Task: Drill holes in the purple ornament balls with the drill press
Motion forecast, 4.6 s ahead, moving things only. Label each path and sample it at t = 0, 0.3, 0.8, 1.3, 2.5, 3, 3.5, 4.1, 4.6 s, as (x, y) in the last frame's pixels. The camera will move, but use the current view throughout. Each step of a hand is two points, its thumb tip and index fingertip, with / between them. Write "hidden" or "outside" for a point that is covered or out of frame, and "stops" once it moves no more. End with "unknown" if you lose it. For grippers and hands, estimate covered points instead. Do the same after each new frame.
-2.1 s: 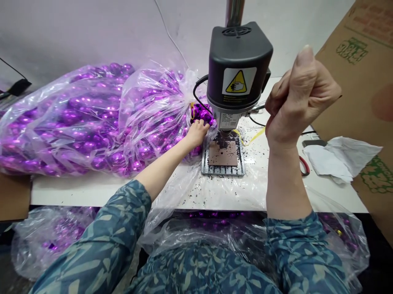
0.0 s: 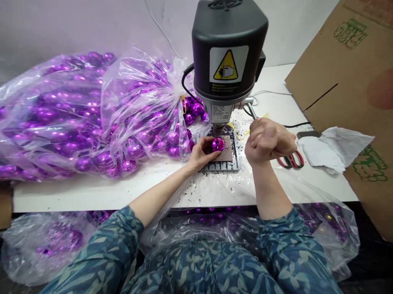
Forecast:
drill press feed lever: (252, 111) (253, 98) (255, 93) (256, 93) (257, 97) (255, 96) (249, 104) (251, 107) (252, 99)
purple ornament ball: hidden hidden hidden (194, 135) (217, 145) stops
left hand: (222, 152)/(214, 140) (220, 150)/(210, 141) (203, 157)/(211, 158) (195, 133)/(194, 126) (219, 152)/(215, 138) stops
right hand: (269, 129)/(259, 145) (309, 21)/(268, 86) outside/(273, 66) outside/(273, 69) unknown

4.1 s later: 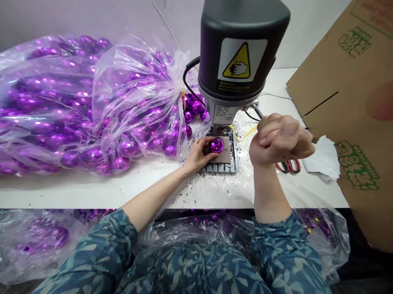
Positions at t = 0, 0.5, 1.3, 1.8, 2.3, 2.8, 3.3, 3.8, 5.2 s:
drill press feed lever: (257, 110) (261, 102) (265, 99) (267, 100) (268, 103) (269, 104) (266, 105) (260, 109) (265, 100)
purple ornament ball: hidden hidden hidden (198, 131) (209, 140) (216, 145) (217, 145) (217, 145) hidden
left hand: (219, 154)/(214, 139) (218, 152)/(211, 139) (188, 133)/(194, 129) (194, 121)/(196, 124) (212, 144)/(205, 133) (220, 154)/(213, 139) (222, 153)/(212, 140) (221, 152)/(211, 140) (181, 139)/(187, 135)
right hand: (290, 124)/(265, 141) (369, 5)/(283, 102) unknown

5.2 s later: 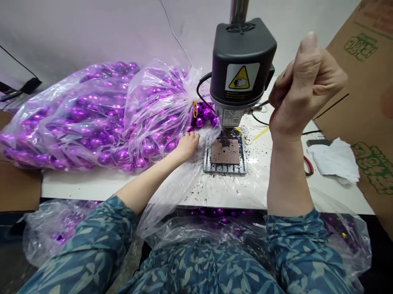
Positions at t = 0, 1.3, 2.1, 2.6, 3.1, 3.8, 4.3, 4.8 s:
drill press feed lever: (263, 104) (266, 107) (261, 110) (262, 113) (262, 108) (264, 102) stops
purple ornament ball: hidden hidden hidden hidden hidden hidden (205, 124) (219, 145)
left hand: (193, 142)/(198, 139) (225, 154)/(221, 140) (229, 155)/(224, 141) (230, 155)/(225, 142) (229, 154)/(222, 141) (200, 132)/(208, 130) (210, 130)/(206, 119) (221, 147)/(216, 139)
right hand: (318, 34)/(279, 87) (316, 53)/(279, 97) (305, 96)/(273, 131) (286, 120)/(269, 141) (310, 76)/(272, 119) (319, 36)/(279, 91) (313, 44)/(279, 95) (332, 51)/(279, 95)

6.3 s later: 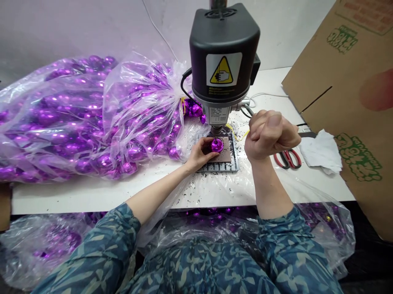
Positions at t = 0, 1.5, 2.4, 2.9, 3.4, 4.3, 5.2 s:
drill press feed lever: (249, 109) (248, 95) (250, 100) (251, 100) (250, 102) (248, 108) (249, 101)
purple ornament ball: hidden hidden (205, 145) (213, 146) (216, 146) (216, 146) (212, 148)
right hand: (274, 115)/(256, 138) (293, 11)/(263, 76) (301, 21)/(265, 81) (305, 23)/(267, 81) (310, 36)/(269, 87) (276, 111)/(258, 136) (319, 30)/(264, 96)

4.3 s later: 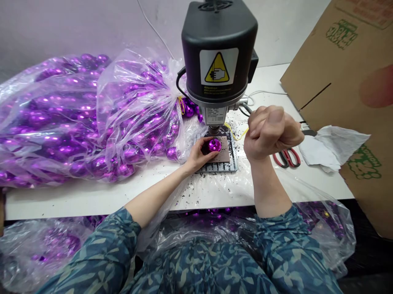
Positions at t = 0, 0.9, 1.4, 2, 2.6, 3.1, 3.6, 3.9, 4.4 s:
drill press feed lever: (247, 108) (248, 101) (246, 96) (247, 96) (248, 96) (247, 100) (249, 101) (249, 101) (246, 106)
purple ornament ball: hidden hidden hidden (199, 117) (189, 123) (203, 148) (213, 145) stops
left hand: (219, 152)/(213, 139) (216, 155)/(208, 144) (198, 144)/(203, 142) (204, 126)/(205, 117) (187, 115)/(191, 115) (205, 147)/(203, 137) (214, 149)/(210, 137) (219, 152)/(214, 139) (219, 152)/(213, 138)
right hand: (276, 110)/(257, 136) (325, 19)/(263, 95) (302, 10)/(260, 84) (305, 15)/(259, 87) (304, 16)/(260, 86) (329, 19)/(266, 87) unknown

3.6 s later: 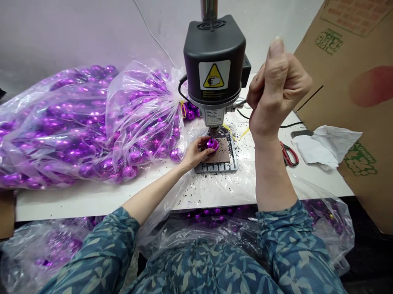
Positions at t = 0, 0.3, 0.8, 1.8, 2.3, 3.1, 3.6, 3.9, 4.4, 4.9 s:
purple ornament ball: (212, 145) (216, 147) (214, 146) (209, 151) (208, 221) hidden hidden hidden hidden hidden
purple ornament ball: hidden hidden hidden hidden hidden (198, 136) (208, 143) (211, 144) (216, 147) (215, 147)
left hand: (214, 150)/(210, 138) (219, 153)/(214, 140) (219, 153)/(213, 140) (217, 160)/(210, 149) (197, 130)/(202, 129) (196, 132)/(197, 130) (209, 144)/(202, 138) (214, 149)/(206, 140) (220, 155)/(213, 141) (219, 154)/(212, 142)
right hand: (295, 45)/(256, 93) (286, 47)/(255, 94) (270, 95)/(252, 129) (284, 46)/(255, 97) (285, 34)/(254, 91) (291, 43)/(254, 92) (296, 51)/(255, 94) (300, 53)/(257, 97) (287, 67)/(254, 109) (267, 108)/(252, 135)

